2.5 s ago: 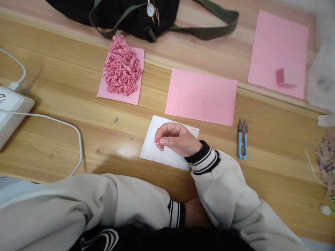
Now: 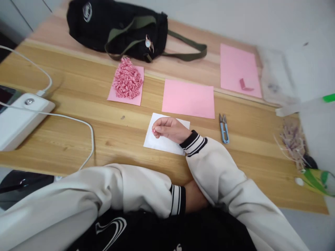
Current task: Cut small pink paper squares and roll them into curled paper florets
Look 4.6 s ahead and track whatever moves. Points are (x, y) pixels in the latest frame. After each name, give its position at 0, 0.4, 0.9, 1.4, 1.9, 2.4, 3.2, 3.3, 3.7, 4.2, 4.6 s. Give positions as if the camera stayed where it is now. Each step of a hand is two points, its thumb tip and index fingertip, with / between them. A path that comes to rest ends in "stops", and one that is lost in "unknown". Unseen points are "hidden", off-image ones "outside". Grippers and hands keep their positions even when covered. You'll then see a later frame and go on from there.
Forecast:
small pink paper floret: (154, 130) (180, 115) (177, 116) (176, 119) stops
left hand: (215, 199)/(219, 199) (199, 167)/(190, 166) (174, 119)/(175, 115) (174, 121)/(174, 120) (175, 121)/(174, 119) (175, 122)/(175, 118) (175, 122)/(175, 119) stops
right hand: (156, 130)/(155, 130) (182, 115)/(181, 112) (179, 118)/(181, 115) (176, 120)/(178, 119) stops

